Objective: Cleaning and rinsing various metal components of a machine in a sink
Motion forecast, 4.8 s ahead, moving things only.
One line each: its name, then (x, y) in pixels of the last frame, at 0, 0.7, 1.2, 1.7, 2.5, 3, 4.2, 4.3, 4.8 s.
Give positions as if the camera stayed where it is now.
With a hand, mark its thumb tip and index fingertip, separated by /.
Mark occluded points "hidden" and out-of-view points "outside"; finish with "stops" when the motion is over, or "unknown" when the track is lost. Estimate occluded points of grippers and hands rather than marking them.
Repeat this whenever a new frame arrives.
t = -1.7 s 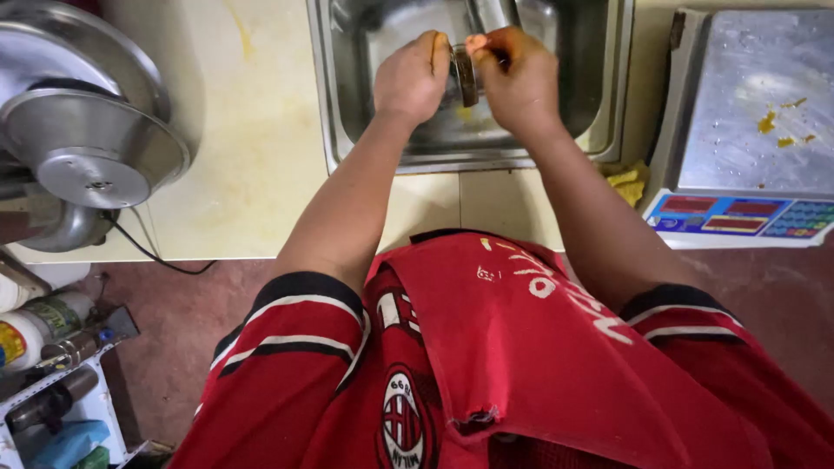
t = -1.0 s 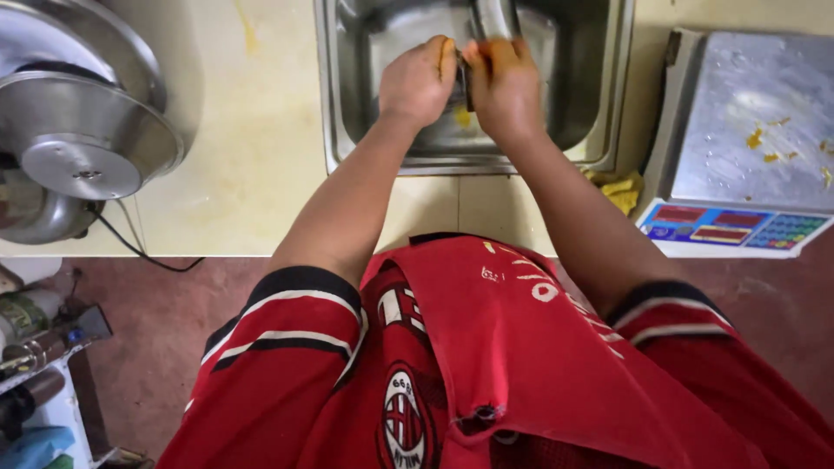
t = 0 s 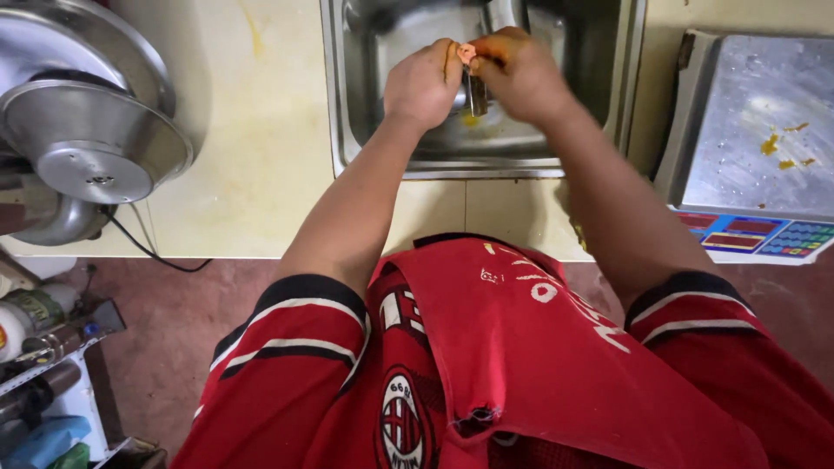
small pink scrubbing rag: (467, 53) (469, 50) (488, 41) (477, 73) (507, 71) (470, 86) (476, 79) (474, 76) (472, 67)
right hand: (473, 60)/(466, 51) (476, 58)/(462, 56) (488, 40)/(478, 48) (479, 72)/(473, 57) (505, 68)/(500, 70) (481, 93)/(472, 77) (480, 79)/(478, 76) (475, 74)/(477, 73) (473, 63)/(477, 58)

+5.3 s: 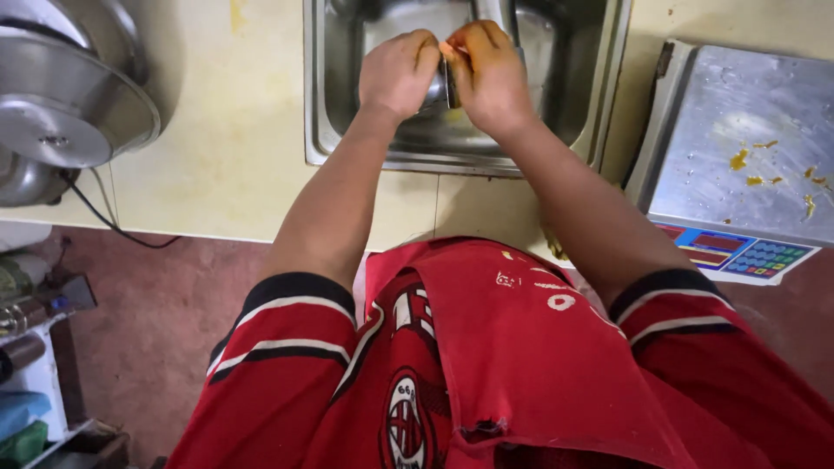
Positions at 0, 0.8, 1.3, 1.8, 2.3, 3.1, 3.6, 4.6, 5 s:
small pink scrubbing rag: (447, 48) (457, 70) (456, 72) (458, 74) (459, 54) (460, 58) (459, 56) (459, 69) (458, 70)
left hand: (428, 49)/(426, 63) (455, 94)/(431, 74) (454, 92)/(435, 71) (456, 91)/(436, 70) (460, 96)/(435, 72) (460, 94)/(438, 70) (463, 92)/(437, 66) (461, 93)/(436, 70) (455, 93)/(435, 71)
right hand: (450, 46)/(455, 47) (468, 77)/(458, 63) (456, 72)/(464, 65) (459, 75)/(468, 71) (462, 53)/(468, 49) (467, 63)/(473, 63) (468, 62)/(473, 63) (474, 68)/(466, 48) (457, 81)/(462, 63)

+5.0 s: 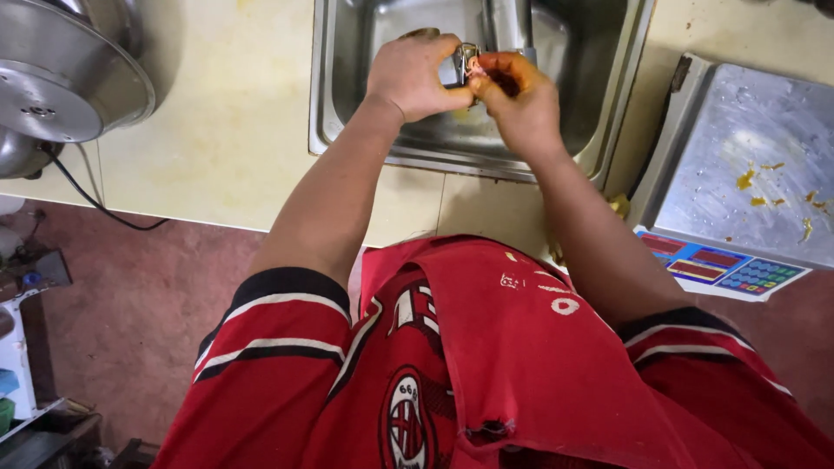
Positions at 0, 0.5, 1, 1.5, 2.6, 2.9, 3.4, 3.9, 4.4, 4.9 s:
small pink scrubbing rag: (476, 69) (478, 38) (477, 36) (477, 33) (508, 24) (508, 59) (464, 62) stops
right hand: (474, 80)/(480, 62) (482, 37)/(483, 35) (482, 38)/(483, 36) (477, 32)/(480, 33) (526, 29)/(530, 5) (520, 44)/(513, 31) (472, 60)/(472, 53) (475, 60)/(472, 56) (480, 68)/(476, 61) (479, 66)/(469, 61)

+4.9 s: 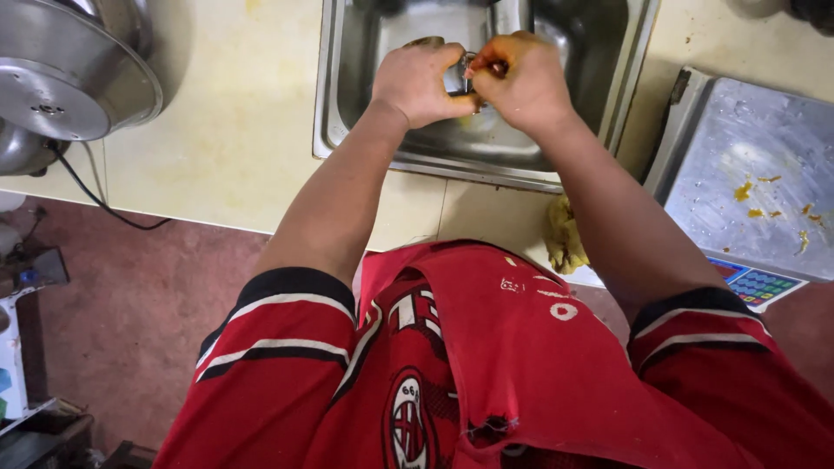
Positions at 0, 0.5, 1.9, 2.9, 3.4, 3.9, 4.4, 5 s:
small pink scrubbing rag: (472, 72) (471, 72) (484, 74) (478, 85) (480, 75) (468, 77) (445, 72) (512, 25)
left hand: (474, 104)/(454, 76) (470, 101)/(454, 75) (481, 102)/(450, 76) (474, 109)/(459, 72) (479, 108)/(444, 73) (472, 107)/(456, 50) (455, 92)/(464, 30) (479, 103)/(468, 41)
right hand: (482, 75)/(472, 70) (480, 75)/(473, 69) (488, 60)/(491, 56) (484, 82)/(477, 83) (494, 72)/(495, 63) (472, 82)/(474, 70) (458, 82)/(457, 72) (525, 24)/(515, 22)

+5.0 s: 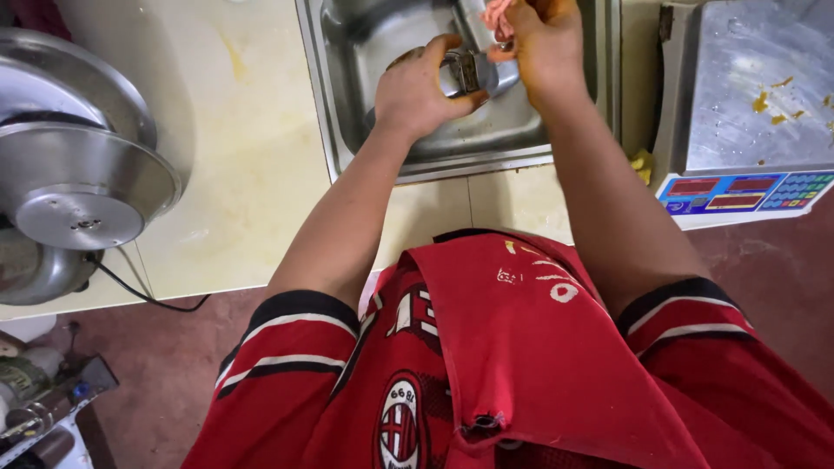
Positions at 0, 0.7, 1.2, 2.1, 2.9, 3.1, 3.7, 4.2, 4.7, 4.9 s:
small pink scrubbing rag: (498, 17) (487, 70) (507, 76) (472, 94) (488, 110) (484, 80) (470, 54) (471, 44) (481, 68) (481, 72)
left hand: (485, 99)/(458, 45) (479, 95)/(461, 55) (481, 87)/(468, 52) (453, 39)/(438, 68) (450, 46)/(454, 41) (448, 46)/(452, 49) (444, 53)/(451, 51) stops
right hand: (509, 12)/(500, 14) (493, 61)/(497, 47) (510, 74)/(517, 68) (474, 108)/(474, 101) (506, 113)/(501, 107) (500, 78)/(500, 77) (464, 55)/(468, 47) (465, 54)/(467, 45) (483, 73)/(482, 66) (485, 65)/(486, 64)

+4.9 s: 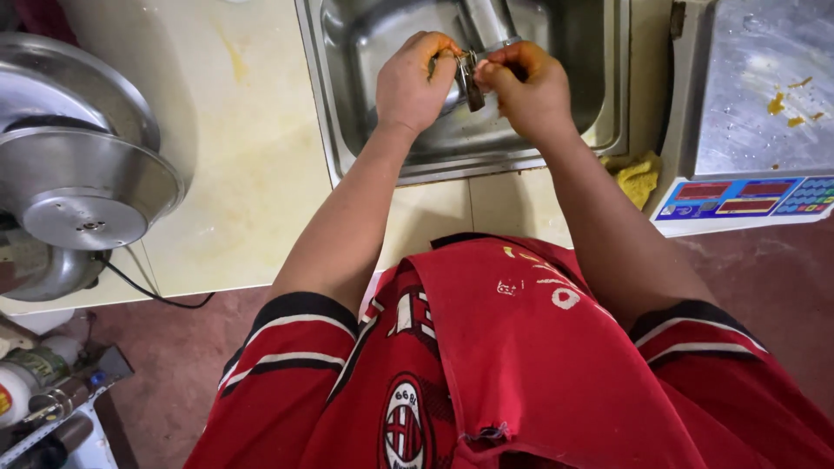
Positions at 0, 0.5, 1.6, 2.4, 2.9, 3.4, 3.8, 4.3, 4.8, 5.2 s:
small pink scrubbing rag: (483, 73) (462, 60) (459, 53) (487, 55) (480, 46) (469, 40) (458, 50) (454, 56) (461, 49) (462, 47)
left hand: (444, 57)/(456, 55) (470, 86)/(453, 65) (481, 97)/(456, 73) (475, 90)/(454, 73) (476, 98)/(460, 62) (481, 94)/(457, 70) (481, 96)/(458, 62) (479, 96)/(456, 78) (481, 96)/(456, 79) (473, 98)/(454, 69)
right hand: (487, 66)/(489, 64) (467, 63)/(457, 53) (471, 57)/(461, 53) (486, 62)/(484, 26) (481, 50)/(471, 34) (483, 42)/(472, 28) (462, 50)/(457, 48) (460, 61)/(458, 54) (466, 59)/(466, 54) (465, 62)/(459, 51)

